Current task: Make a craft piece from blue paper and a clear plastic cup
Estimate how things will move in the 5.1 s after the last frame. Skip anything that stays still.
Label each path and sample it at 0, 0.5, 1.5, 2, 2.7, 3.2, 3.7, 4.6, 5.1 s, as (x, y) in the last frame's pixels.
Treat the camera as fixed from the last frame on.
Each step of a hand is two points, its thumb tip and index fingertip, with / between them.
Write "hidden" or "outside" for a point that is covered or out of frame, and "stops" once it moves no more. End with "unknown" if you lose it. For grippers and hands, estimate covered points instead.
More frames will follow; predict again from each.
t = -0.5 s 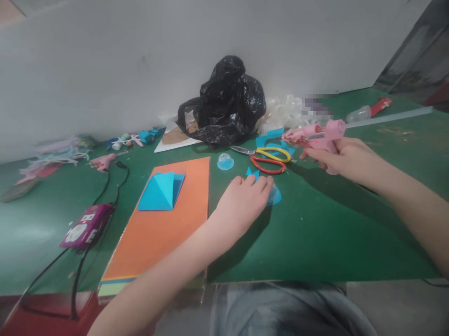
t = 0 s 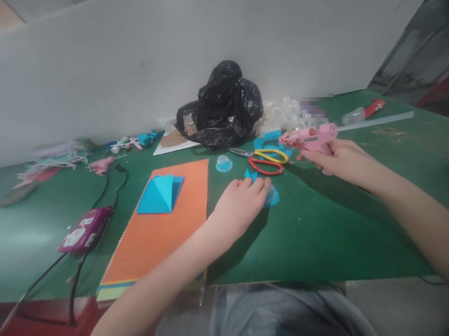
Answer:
pink hot glue gun: (314, 141) (326, 128) (330, 140) (330, 142) (334, 146) (334, 145) (337, 145) (349, 145) (349, 145)
clear plastic cup with blue paper base: (271, 195) (267, 196) (271, 201) (272, 199) (270, 201) (271, 202) (276, 198) (277, 184) (272, 180)
left hand: (256, 196)/(271, 180) (267, 193)/(271, 183) (275, 203)/(279, 193) (281, 205)/(276, 187) (277, 196)/(271, 184) (281, 205)/(274, 191) (284, 207)/(280, 189) (282, 197)/(284, 181) (283, 197)/(270, 162)
right hand: (304, 153)/(317, 163) (321, 136)/(317, 132) (336, 147)/(335, 137) (340, 146)/(338, 141) (346, 148)/(347, 143) (351, 140)/(359, 129) unknown

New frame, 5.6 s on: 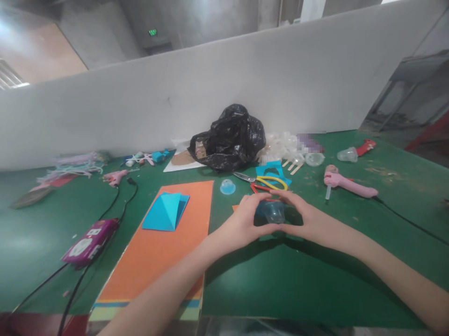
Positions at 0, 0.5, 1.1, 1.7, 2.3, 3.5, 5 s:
clear plastic cup with blue paper base: (272, 212) (269, 212) (247, 185) (250, 183) (250, 183) (233, 169) (228, 170)
scissors with red and yellow handles: (261, 183) (261, 183) (269, 189) (267, 185) (276, 172) (277, 182) hidden
left hand: (286, 229)/(277, 198) (278, 223)/(273, 205) (255, 188)/(247, 177) (259, 192)/(249, 180) (260, 194)/(248, 181) (236, 172)/(231, 171) (239, 175)/(231, 174)
right hand: (280, 225)/(273, 192) (282, 218)/(277, 197) (271, 189)/(273, 184) (275, 186)/(276, 186) (279, 176)/(283, 181) (268, 187)/(277, 193) unknown

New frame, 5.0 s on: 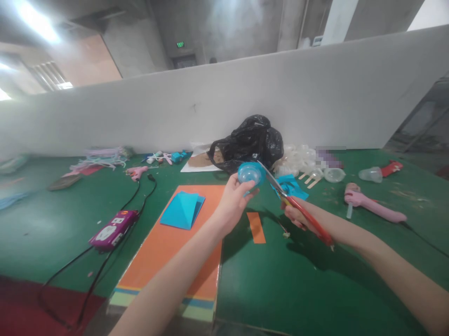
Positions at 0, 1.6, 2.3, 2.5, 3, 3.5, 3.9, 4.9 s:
clear plastic cup with blue paper base: (250, 175) (255, 180) stops

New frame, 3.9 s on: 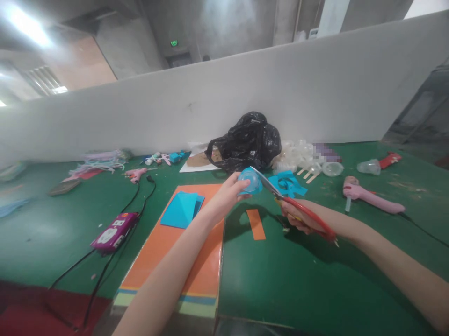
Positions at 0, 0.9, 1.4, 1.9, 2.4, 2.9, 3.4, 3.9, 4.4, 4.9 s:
left hand: (257, 180)/(253, 181) (260, 180)/(253, 181) (259, 180)/(253, 181) (258, 179)/(252, 180) (258, 183)/(254, 185) (252, 173)/(244, 173) (256, 178)/(248, 173) stops

